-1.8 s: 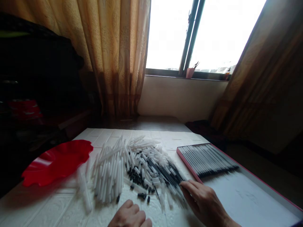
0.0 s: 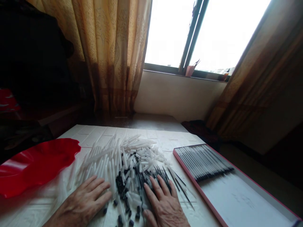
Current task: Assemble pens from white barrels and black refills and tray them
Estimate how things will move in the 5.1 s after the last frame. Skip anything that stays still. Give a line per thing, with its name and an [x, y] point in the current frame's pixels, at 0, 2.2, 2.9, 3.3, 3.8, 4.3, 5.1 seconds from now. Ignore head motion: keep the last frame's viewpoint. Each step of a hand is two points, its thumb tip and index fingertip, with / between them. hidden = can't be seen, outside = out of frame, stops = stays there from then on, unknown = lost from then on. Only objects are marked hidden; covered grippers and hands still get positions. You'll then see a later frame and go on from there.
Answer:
white pen barrel: hidden hidden [115, 209] [115, 210] [115, 212] [116, 214] outside
black pen refill: hidden hidden hidden hidden hidden [154, 206] [142, 225]
left hand: [95, 194]/[111, 196] [101, 201]/[107, 190] [113, 216]/[119, 205] [114, 220]/[117, 207] [114, 216]/[119, 208] [112, 216]/[119, 209] outside/[124, 223]
right hand: [141, 212]/[141, 185] outside [159, 190]/[156, 196] [172, 203]/[174, 207] [173, 207]/[173, 211] [167, 210]/[156, 210] [152, 226]/[141, 219]

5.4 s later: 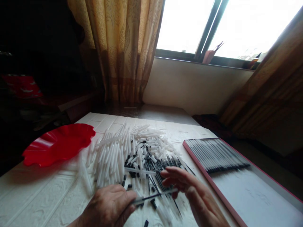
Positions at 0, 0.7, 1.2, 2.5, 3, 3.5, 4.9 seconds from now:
white pen barrel: [135, 202] [132, 197] [135, 202] [137, 206] [137, 208] stops
small black pen end plug: hidden hidden [156, 197] [146, 205] [146, 207] stops
left hand: [131, 205]/[137, 200] [131, 202]/[137, 194] [131, 207]/[138, 199] [134, 214]/[139, 204] [134, 215]/[140, 205] [135, 213]/[140, 203] [136, 215]/[141, 206]
right hand: [183, 188]/[168, 170] [158, 201]/[156, 201] [155, 198]/[152, 198] [150, 208]/[145, 207] [147, 209]/[144, 208] [147, 209]/[147, 206] [149, 210]/[146, 207]

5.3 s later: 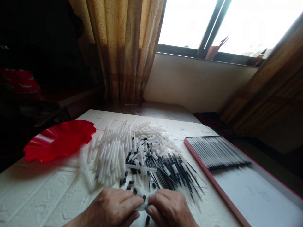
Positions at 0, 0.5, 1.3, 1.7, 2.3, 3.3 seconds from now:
white pen barrel: [141, 207] [142, 205] [143, 208] [148, 169] [134, 182] [143, 201]
left hand: [140, 209]/[144, 201] [138, 211]/[142, 203] [140, 209]/[142, 205] [132, 198]/[139, 190] [135, 190]/[134, 200] [139, 210]/[137, 216]
right hand: [151, 206]/[151, 210] [150, 204]/[150, 208] [146, 214]/[147, 215] [166, 186]/[163, 193] [165, 192]/[167, 197] [164, 184]/[162, 190]

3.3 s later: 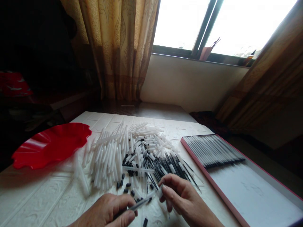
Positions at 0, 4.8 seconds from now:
white pen barrel: [140, 204] [217, 163]
right hand: [160, 185]/[159, 191] [219, 153]/[219, 153]

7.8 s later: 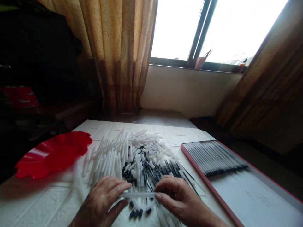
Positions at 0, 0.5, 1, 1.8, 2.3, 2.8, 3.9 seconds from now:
white pen barrel: [138, 195] [139, 197] [136, 197] [135, 196] [135, 196] [140, 205] [135, 199]
black pen refill: hidden hidden hidden [171, 195] [175, 197] [157, 204] [137, 198]
left hand: [124, 199]/[129, 187] [129, 210]/[139, 198] [127, 210]/[131, 204] [122, 198]/[132, 190] [123, 197]/[132, 191] [127, 206]/[134, 205] [126, 207]/[135, 201]
right hand: [156, 195]/[155, 200] [163, 180]/[160, 187] [161, 200]/[163, 205] [177, 193]/[175, 202] [179, 195]/[178, 206] [156, 209]/[152, 203] [156, 215]/[150, 211]

